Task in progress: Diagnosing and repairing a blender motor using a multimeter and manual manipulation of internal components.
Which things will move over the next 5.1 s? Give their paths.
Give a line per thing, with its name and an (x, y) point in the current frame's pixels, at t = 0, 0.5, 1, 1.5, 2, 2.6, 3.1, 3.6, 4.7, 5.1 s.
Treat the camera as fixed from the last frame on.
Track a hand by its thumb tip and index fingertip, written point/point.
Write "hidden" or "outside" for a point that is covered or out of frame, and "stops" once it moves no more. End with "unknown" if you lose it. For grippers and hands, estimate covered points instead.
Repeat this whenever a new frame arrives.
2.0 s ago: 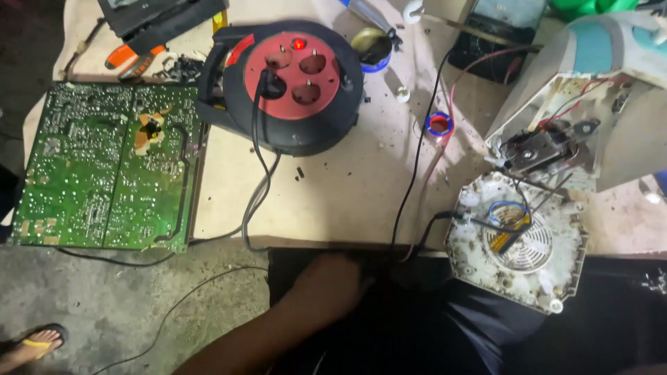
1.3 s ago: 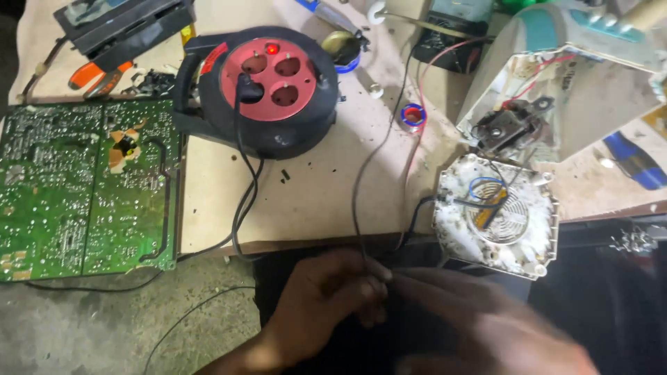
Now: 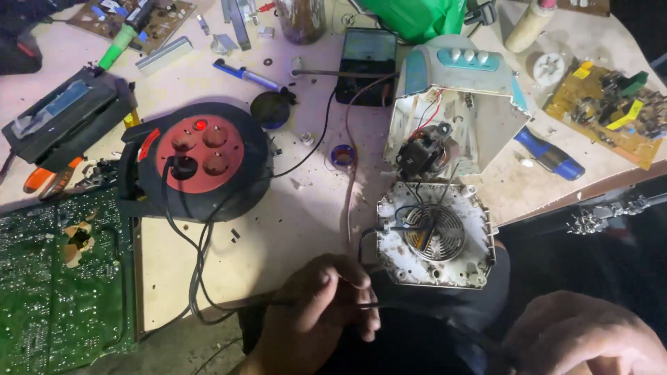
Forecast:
black multimeter probe with lead: (459, 331) (580, 200) (492, 164) (468, 145) (475, 145) (488, 156) (507, 198) (395, 145) (370, 129) (366, 129)
left hand: (331, 275)/(362, 285) outside (431, 161)/(429, 124) (419, 167)/(435, 128) (420, 159)/(440, 132) (420, 165)/(428, 134) (436, 167)/(442, 140) (412, 151)/(420, 136) (409, 136)/(405, 114) (408, 138)/(403, 116)
right hand: outside/(528, 371) (572, 211)/(542, 226) (458, 167)/(464, 160) (444, 154)/(451, 144) (449, 154)/(456, 150) (497, 174)/(495, 150) (473, 200)/(474, 172) (461, 170)/(466, 146) (417, 157)/(453, 133) (418, 169)/(452, 134)

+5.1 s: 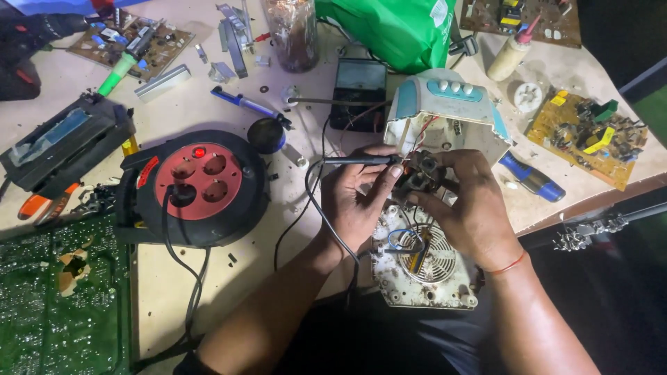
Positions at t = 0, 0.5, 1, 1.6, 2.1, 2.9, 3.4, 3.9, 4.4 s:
black multimeter probe with lead: (362, 160) (370, 172) (377, 183) (375, 184) (373, 184) (372, 182) (372, 185) (371, 187) (376, 191)
left hand: (401, 169)/(396, 148) (410, 184)/(411, 172) (413, 192)/(416, 179) (411, 193)/(414, 181) (412, 197)/(413, 183) (413, 195)/(414, 184) (412, 195)/(413, 186) (414, 198)/(412, 188) (419, 201)/(417, 190)
right hand: (411, 195)/(442, 162) (421, 207)/(437, 165) (423, 210)/(443, 168) (426, 210)/(433, 191) (422, 210)/(430, 194) (422, 208)/(435, 187) (421, 210)/(434, 186) (423, 209)/(432, 190) (422, 210)/(429, 193)

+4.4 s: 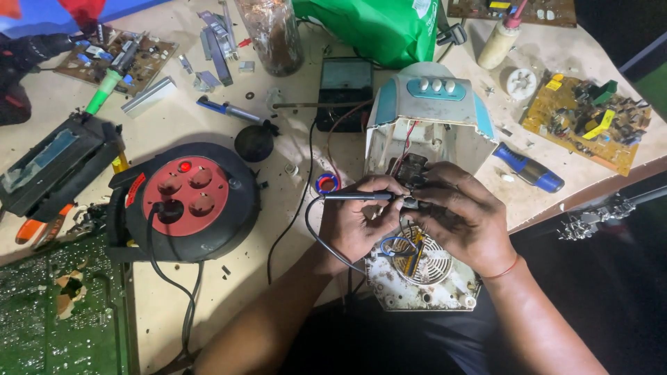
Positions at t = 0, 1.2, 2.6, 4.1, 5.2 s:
black multimeter probe with lead: (361, 196) (380, 199) (385, 204) (383, 205) (389, 206)
left hand: (405, 203)/(402, 192) (411, 202)/(413, 190) (409, 207)/(416, 190) stops
right hand: (409, 213)/(415, 195) (419, 205)/(426, 191) (421, 206)/(433, 207) (422, 204)/(429, 202) (422, 203)/(429, 199)

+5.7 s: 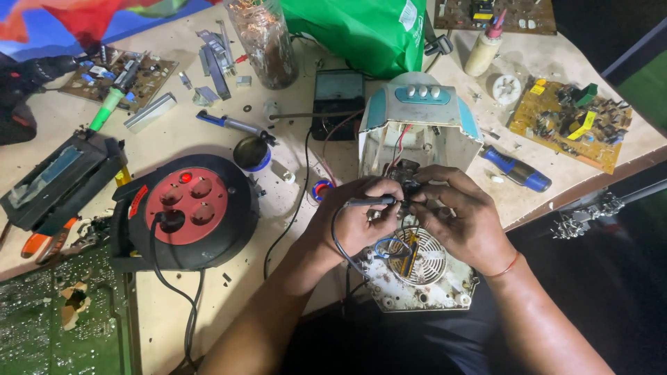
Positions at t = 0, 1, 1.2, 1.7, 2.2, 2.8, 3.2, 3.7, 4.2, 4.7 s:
black multimeter probe with lead: (373, 201) (355, 199) (353, 199) (324, 198) (329, 201) (348, 208) (349, 202) (374, 192) (387, 200) (391, 202)
dark metal blender motor: (406, 184) (409, 187) (409, 184) (402, 182) (402, 184) (391, 185) (395, 181) (402, 182) stops
left hand: (400, 205)/(403, 192) (383, 194)/(386, 182) (386, 192)/(386, 180) (352, 176)/(356, 166) (344, 178)/(355, 171) (371, 197)/(368, 205) (375, 183)/(372, 194) (388, 175)/(378, 187) (394, 169)/(392, 184) (393, 175)/(393, 184)
right hand: (414, 204)/(416, 199) (404, 220)/(424, 170) (397, 212)/(416, 167) (393, 215)/(413, 160) (400, 206)/(434, 166) (408, 189)/(424, 169) (422, 183)/(421, 170) (435, 211)/(436, 168) (429, 214)/(425, 175) (430, 219)/(419, 181)

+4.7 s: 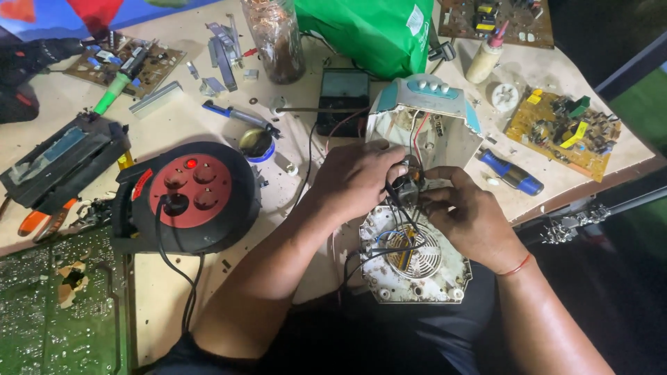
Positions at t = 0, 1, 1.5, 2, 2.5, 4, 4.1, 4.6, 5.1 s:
black multimeter probe with lead: (393, 194) (358, 215) (366, 214) (366, 208) (350, 199) (370, 197) (373, 197) (391, 189) (401, 187)
left hand: (397, 168)/(396, 177) (363, 198)/(371, 194) (368, 201)/(383, 200) (371, 198)/(380, 197) (356, 184)/(358, 172) (392, 181)/(382, 159) (393, 177)/(385, 158) (387, 177)/(394, 153) (396, 171)/(402, 149)
right hand: (429, 213)/(420, 176) (415, 203)/(419, 165) (415, 203)/(418, 163) (415, 205)/(417, 163) (415, 203)/(415, 163) (440, 184)/(444, 172) (442, 178)/(443, 167) (435, 185)/(439, 173) (445, 187)/(450, 177)

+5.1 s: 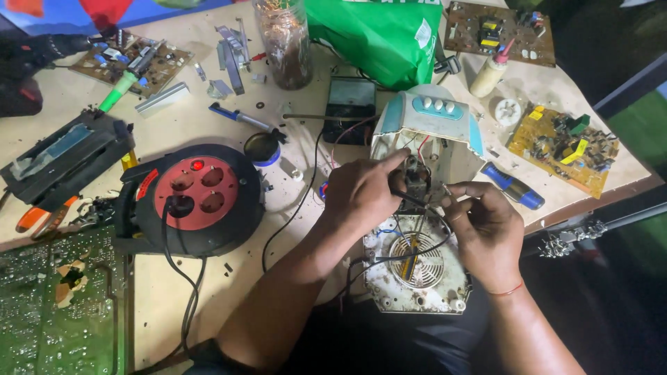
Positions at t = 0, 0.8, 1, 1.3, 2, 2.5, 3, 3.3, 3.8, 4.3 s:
black multimeter probe with lead: (407, 197) (393, 210) stops
dark metal blender motor: (414, 182) (415, 192) stops
left hand: (403, 180)/(409, 159) (412, 210)/(418, 170) (415, 213)/(419, 174) stops
right hand: (450, 198)/(456, 188) (446, 195)/(447, 185) (439, 196)/(437, 187) (439, 196)/(437, 190) (434, 200)/(434, 191) (433, 200)/(433, 191) (432, 200)/(436, 190) (433, 200)/(436, 194) (440, 197)/(437, 184) (428, 203)/(429, 199)

